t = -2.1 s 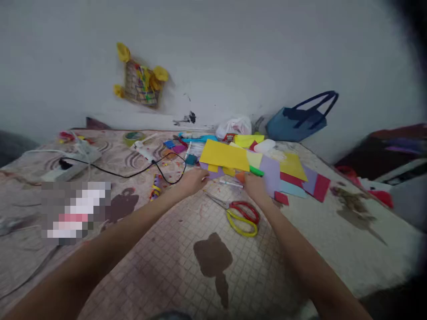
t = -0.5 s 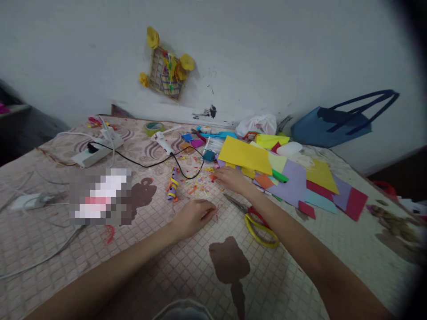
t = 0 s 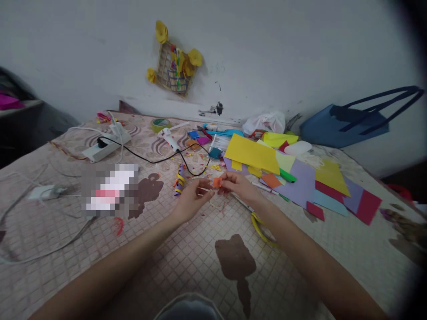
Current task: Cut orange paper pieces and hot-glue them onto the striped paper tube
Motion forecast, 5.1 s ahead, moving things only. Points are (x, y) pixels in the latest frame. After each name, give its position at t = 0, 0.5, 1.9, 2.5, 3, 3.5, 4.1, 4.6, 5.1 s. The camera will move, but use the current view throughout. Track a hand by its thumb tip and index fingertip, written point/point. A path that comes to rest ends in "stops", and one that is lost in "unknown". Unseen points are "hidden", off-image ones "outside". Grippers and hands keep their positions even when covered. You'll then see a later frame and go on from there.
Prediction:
small orange paper piece: (217, 182) (215, 199) (208, 203) (198, 204) (206, 201) (209, 207) (211, 209) (214, 208) (215, 211)
scissors with red and yellow handles: (258, 220) (258, 220) (258, 220) (259, 218) (263, 199) (222, 197) (224, 194) (228, 195) (229, 197)
left hand: (214, 194)/(212, 185) (213, 199)/(209, 203) (210, 199)/(204, 203) (199, 200)/(195, 204) (205, 196)/(204, 201) (209, 204)/(208, 209) (214, 206)/(209, 211) (210, 207)/(211, 203) (211, 214)/(216, 215)
right hand: (219, 181)/(217, 184) (220, 189)/(222, 194) (222, 198)/(221, 195) (260, 222)/(264, 211) (260, 211)/(262, 202) (211, 209)/(220, 201) (215, 206)/(222, 203) (217, 206)/(225, 203) (220, 209)/(226, 207)

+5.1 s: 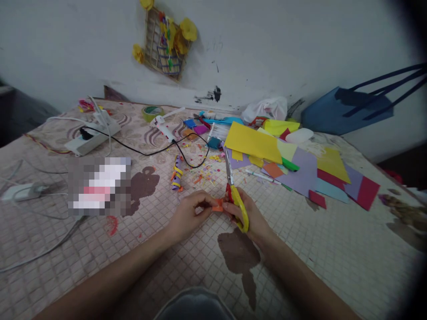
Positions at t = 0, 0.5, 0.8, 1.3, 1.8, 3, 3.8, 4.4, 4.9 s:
scissors with red and yellow handles: (233, 190) (232, 193) (231, 192) (231, 191) (229, 193) (245, 187) stops
left hand: (213, 208)/(219, 209) (218, 208)/(216, 208) (216, 205)/(214, 206) (218, 207)/(216, 210) (218, 209)/(212, 202) (216, 204)/(212, 209) (211, 197)/(216, 206) (216, 212)/(218, 205) (216, 205)/(210, 203)
right hand: (223, 203)/(229, 200) (222, 206)/(229, 201) (221, 207)/(230, 202) (220, 205)/(228, 201) (218, 209)/(227, 202) (249, 192)/(250, 183) (223, 206)/(221, 205) (222, 210)/(218, 207) (224, 211)/(220, 200)

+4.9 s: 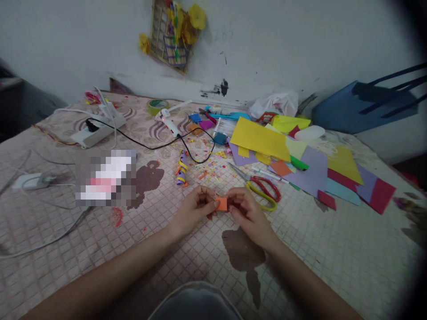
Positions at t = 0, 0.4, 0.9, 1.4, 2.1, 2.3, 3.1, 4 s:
left hand: (222, 202)/(215, 199) (220, 207)/(223, 204) (223, 205)/(219, 203) (222, 205)/(216, 204) (222, 204)/(212, 196) (220, 201)/(210, 195) (222, 201)/(219, 204) (223, 205)/(217, 210)
right hand: (230, 207)/(227, 196) (227, 207)/(225, 205) (225, 204)/(225, 205) (225, 203)/(227, 205) (224, 202)/(226, 204) (226, 199)/(226, 194) (222, 200)/(225, 207) (221, 201)/(223, 209)

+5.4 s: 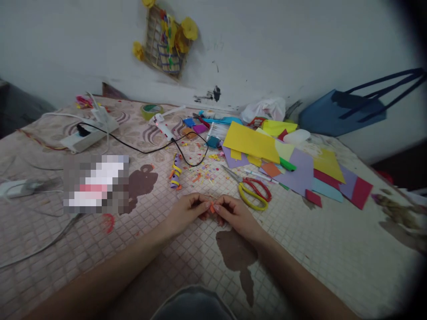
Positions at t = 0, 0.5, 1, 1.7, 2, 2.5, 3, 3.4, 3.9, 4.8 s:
small orange paper piece: (212, 209) (216, 207) (215, 203) (217, 206) (217, 203) (217, 199) (218, 197) (218, 198) stops
left hand: (214, 204)/(211, 210) (217, 204)/(212, 205) (218, 197)/(214, 199) (219, 200)/(215, 201) (213, 204)/(217, 201) (216, 205)/(216, 201) (218, 202)/(216, 201) (219, 201)/(216, 201) (218, 200)/(212, 197) (218, 202)/(216, 205)
right hand: (214, 206)/(217, 212) (215, 208)/(217, 212) (214, 202)/(215, 204) (217, 205)/(220, 209) (221, 199)/(222, 205) (225, 203)/(221, 195) (223, 203)/(221, 202) (222, 201)/(223, 201) (220, 200)/(224, 200) (220, 200)/(221, 204)

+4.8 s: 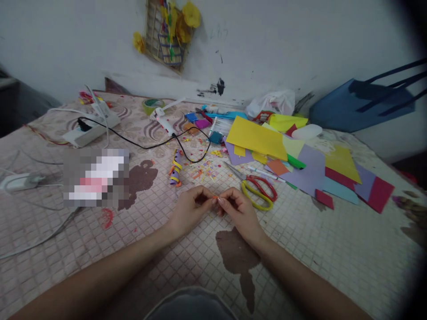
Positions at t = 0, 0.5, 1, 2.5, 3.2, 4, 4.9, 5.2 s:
left hand: (218, 200)/(216, 203) (212, 187)/(218, 204) (219, 200)/(215, 207) (222, 206)/(215, 203) (215, 200)/(211, 189) (217, 201)/(212, 208) (216, 196)/(211, 203) (215, 195)/(213, 203)
right hand: (219, 199)/(221, 203) (228, 203)/(218, 203) (221, 198)/(222, 205) (222, 196)/(220, 201) (220, 203)/(217, 196) (218, 202)/(216, 203) (220, 210)/(210, 190) (221, 210)/(211, 190)

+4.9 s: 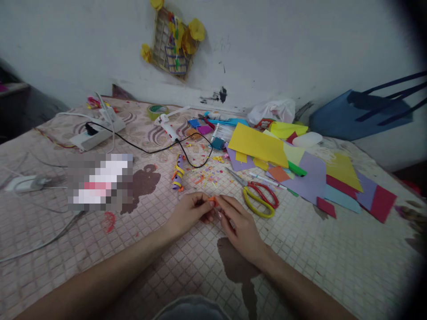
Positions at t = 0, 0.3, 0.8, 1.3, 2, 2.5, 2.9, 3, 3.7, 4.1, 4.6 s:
small orange paper piece: (213, 202) (215, 202) (214, 202) (215, 204) (212, 199) (211, 201) (218, 206) stops
smartphone: (102, 180) (102, 180) (102, 180) (102, 180) (102, 180) (102, 180) (102, 180) (102, 180) (104, 178) (112, 168) (104, 172)
left hand: (218, 202)/(213, 210) (218, 202)/(216, 209) (216, 200)/(214, 207) (218, 204)/(217, 211) (213, 198)/(213, 204) (213, 197)/(213, 203) (218, 209)/(221, 213) (213, 209)/(219, 208) (122, 176)/(103, 163) (129, 168)/(109, 156) (207, 207)/(208, 206)
right hand: (222, 216)/(213, 196) (223, 216)/(214, 196) (223, 216)/(214, 195) (221, 210)/(216, 205) (222, 211)/(214, 194) (220, 216)/(211, 199) (220, 208)/(220, 211) (220, 208)/(221, 211) (218, 209)/(219, 214) (219, 210)/(221, 213) (219, 206)/(219, 213)

